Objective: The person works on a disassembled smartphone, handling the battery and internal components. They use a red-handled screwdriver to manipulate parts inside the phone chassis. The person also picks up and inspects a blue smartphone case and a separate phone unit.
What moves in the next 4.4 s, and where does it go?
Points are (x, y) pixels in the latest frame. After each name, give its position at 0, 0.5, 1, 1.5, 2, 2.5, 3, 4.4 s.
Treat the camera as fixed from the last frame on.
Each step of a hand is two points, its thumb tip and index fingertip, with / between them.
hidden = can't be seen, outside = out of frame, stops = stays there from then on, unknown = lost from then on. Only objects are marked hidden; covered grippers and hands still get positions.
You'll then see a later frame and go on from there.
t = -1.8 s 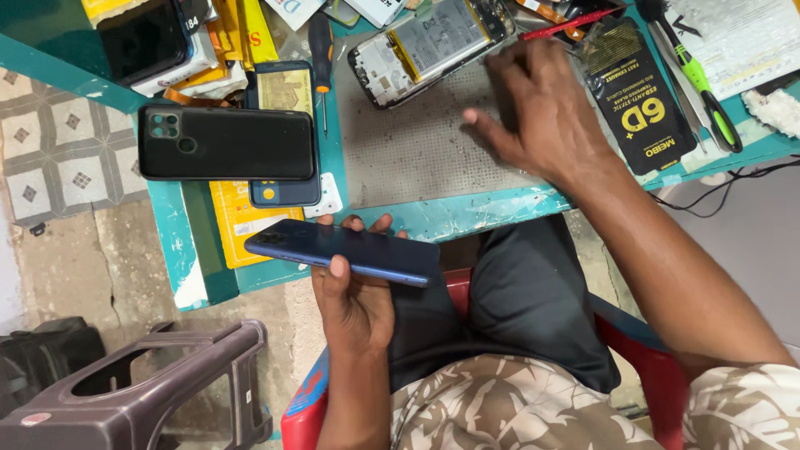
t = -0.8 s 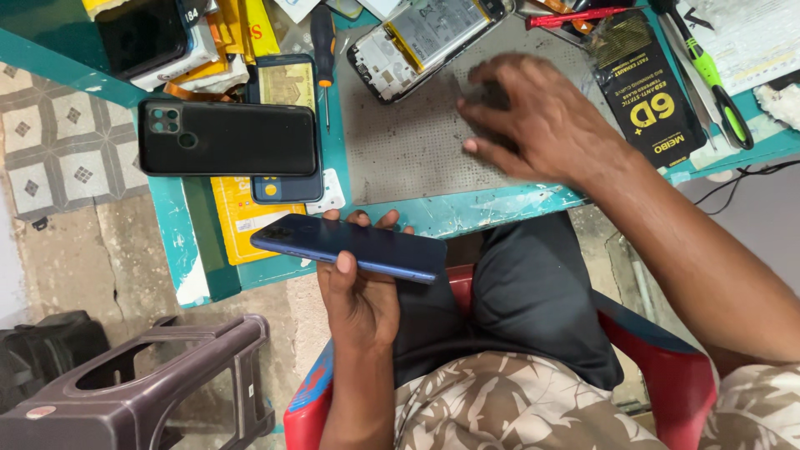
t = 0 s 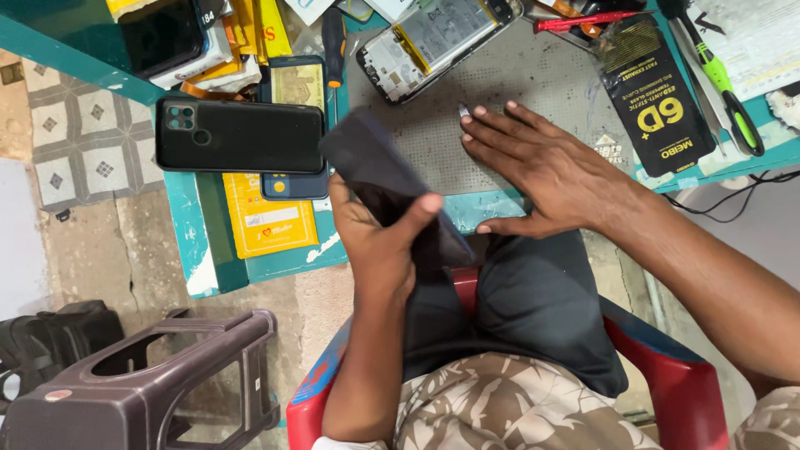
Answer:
blue smartphone: (394, 190) (421, 200) (374, 197) (313, 202) (306, 236) (412, 211) (430, 188) (430, 155)
small metal blade: (465, 114) (493, 134) (478, 144) (481, 169) (509, 169) (545, 170) (541, 231) (503, 201)
left hand: (433, 196)/(364, 152) (447, 205)/(407, 174) (407, 247)/(343, 179) (303, 264)/(285, 219) (246, 240)/(271, 213) (421, 205)/(387, 168) (453, 182)/(397, 145) (455, 140)/(408, 98)
right hand: (485, 231)/(469, 136) (504, 215)/(502, 151) (494, 238)/(485, 156) (499, 231)/(483, 194) (517, 211)/(509, 199) (552, 179)/(553, 162) (540, 238)/(549, 224) (517, 184)/(507, 177)

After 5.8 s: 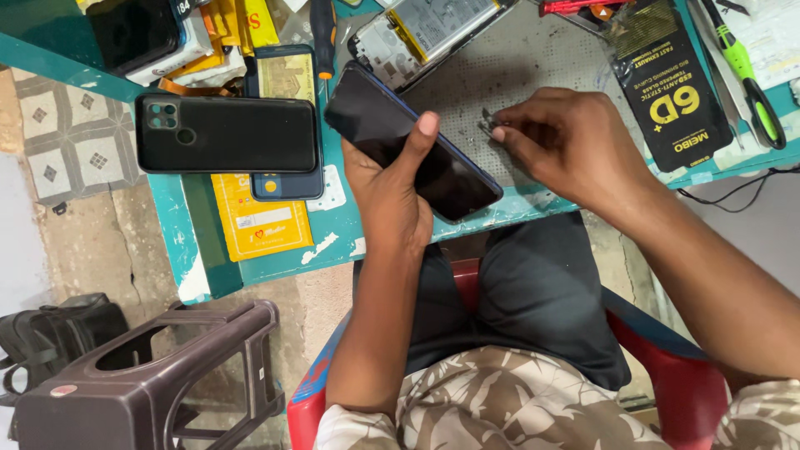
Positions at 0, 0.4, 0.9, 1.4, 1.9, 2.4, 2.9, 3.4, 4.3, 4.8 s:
blue smartphone: (412, 141) (407, 138) (418, 128) (423, 125) (419, 125) (418, 126) (403, 145) (367, 189) (373, 217) (388, 205)
small metal blade: (489, 122) (495, 123) (495, 123) (495, 123) (495, 123) (495, 123) (495, 123) (495, 123) (487, 124) (489, 156)
SIM card tray: hidden hidden (497, 154) (501, 148) (499, 145) (512, 138) (630, 64) stops
left hand: (434, 122)/(380, 89) (429, 125)/(363, 88) (436, 117)/(355, 93) (439, 111)/(378, 84) (434, 111)/(378, 84) (433, 111)/(379, 86) (420, 127)/(362, 91) (359, 171)/(354, 145) (375, 207)/(336, 177) (389, 196)/(347, 180)
right hand: (501, 136)/(503, 118) (491, 175)/(484, 161) (507, 159)/(489, 147) (516, 149)/(492, 143) (513, 142)/(492, 137) (536, 133)/(514, 123) (661, 52)/(651, 44) (675, 30)/(668, 28) (499, 127)/(496, 115) (525, 123)/(526, 112)

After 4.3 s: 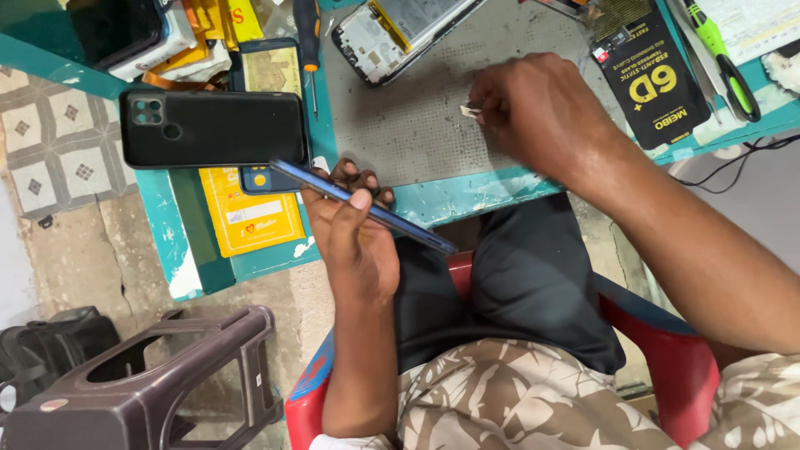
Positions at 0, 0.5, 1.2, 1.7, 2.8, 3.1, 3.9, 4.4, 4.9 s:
blue smartphone: (362, 207) (377, 195) (385, 191) (387, 188) (391, 174) (389, 172) (394, 171) (403, 171) (399, 176)
small metal blade: (472, 112) (475, 143) (479, 196) (479, 197) (475, 178) (475, 177) (476, 173) (500, 163) (496, 197)
left hand: (364, 198)/(324, 169) (378, 187)/(336, 173) (390, 177)/(332, 167) (398, 171)/(330, 152) (411, 159)/(327, 137) (419, 157)/(337, 138) (417, 152)/(333, 129) (415, 165)/(362, 144) (420, 171)/(341, 143)
right hand: (484, 116)/(481, 104) (510, 109)/(510, 98) (472, 198)/(489, 190) (467, 196)/(489, 192) (474, 187)/(483, 168) (475, 194)/(473, 186) (476, 183)/(490, 180) (513, 165)/(512, 159) (492, 199)/(507, 193)

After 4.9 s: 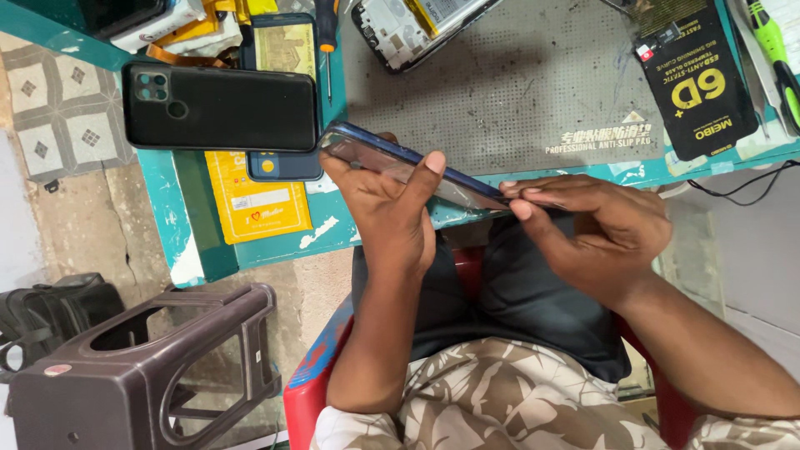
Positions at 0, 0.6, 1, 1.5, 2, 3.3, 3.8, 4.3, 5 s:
small metal blade: (522, 200) (519, 194) (516, 189) (512, 190) (512, 185) hidden hidden hidden (546, 105)
left hand: (440, 165)/(356, 129) (442, 164)/(341, 123) (441, 160)/(340, 121) (436, 159)/(334, 122) (434, 159)/(342, 118) (430, 156)/(349, 125) (419, 155)/(350, 120) (399, 163)/(345, 129) (396, 159)/(342, 125)
right hand: (517, 201)/(535, 196) (506, 206)/(519, 204) (512, 193)/(530, 196) (502, 195)/(515, 196) (517, 189)/(529, 182) (465, 201)/(473, 203) (488, 204)/(487, 208) (597, 124)/(579, 72) (513, 186)/(506, 160)

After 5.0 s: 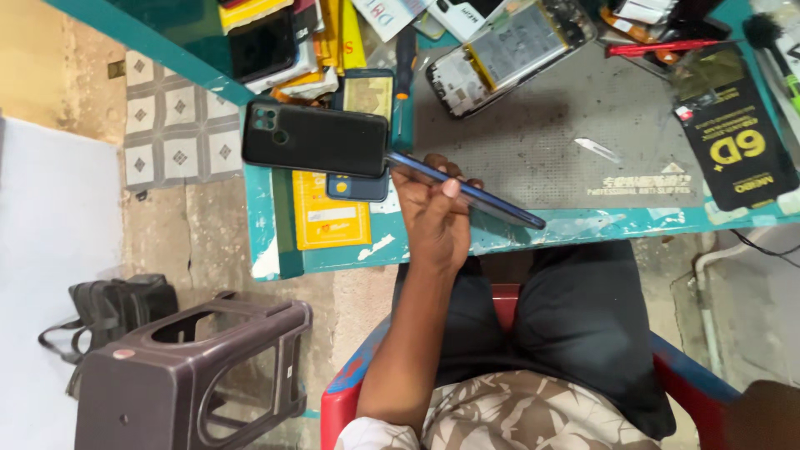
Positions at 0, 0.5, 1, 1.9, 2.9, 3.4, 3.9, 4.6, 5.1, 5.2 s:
blue smartphone: (465, 190) (463, 193) (465, 194) (460, 190) (491, 189) (491, 183) (509, 188) (517, 182) stops
small metal blade: (598, 150) (598, 150) (598, 150) (598, 150) (588, 155) (610, 153) (637, 151) (578, 187) (570, 185) (568, 184)
left hand: (458, 188)/(414, 158) (457, 189)/(412, 158) (460, 190)/(412, 159) (456, 190)/(414, 155) (484, 185)/(444, 150) (484, 176)/(440, 143) (502, 169)/(419, 128) (504, 158)/(450, 142) (508, 162)/(448, 144) (514, 169)/(446, 138)
right hand: (560, 216)/(555, 193) (524, 227)/(518, 207) (520, 221)/(515, 204) (537, 231)/(534, 217) (600, 169)/(606, 159) (620, 157)/(619, 134) (612, 147)/(615, 135) (560, 187)/(575, 180) (544, 201)/(555, 198) (558, 186)/(574, 185)

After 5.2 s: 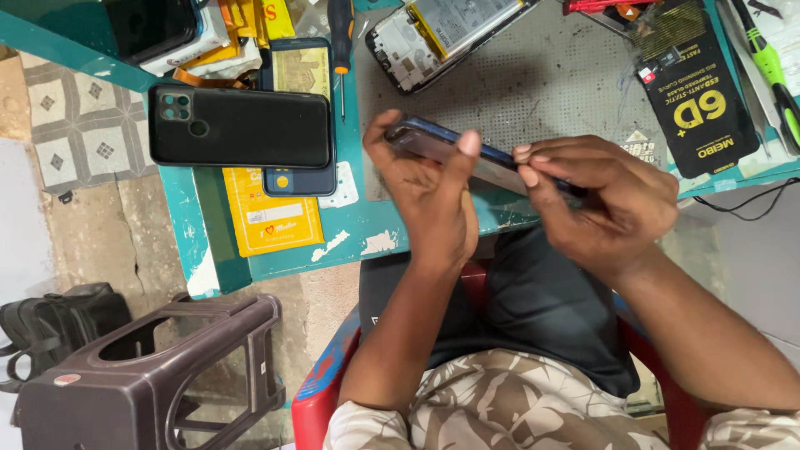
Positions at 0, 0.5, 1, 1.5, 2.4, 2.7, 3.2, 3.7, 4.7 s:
blue smartphone: (481, 155) (473, 147) (473, 146) (463, 142) (465, 141) (452, 137) (475, 147) (461, 142) (492, 155)
small metal blade: (538, 164) (541, 155) (550, 157) (534, 144) (504, 120) (512, 123) (525, 128) (538, 134) (566, 146)
left hand: (476, 146)/(398, 113) (527, 179)/(413, 102) (536, 171)/(418, 100) (527, 167)/(415, 111) (541, 171)/(419, 100) (510, 145)/(411, 108) (558, 183)/(424, 107) (528, 159)/(420, 112) (551, 178)/(434, 124)
right hand: (525, 164)/(543, 163) (542, 157)/(561, 151) (530, 144)/(551, 145) (519, 162)/(532, 171) (514, 121)/(534, 117) (496, 159)/(510, 158) (537, 128)/(563, 126) (496, 157)/(513, 153) (596, 160)/(629, 136)

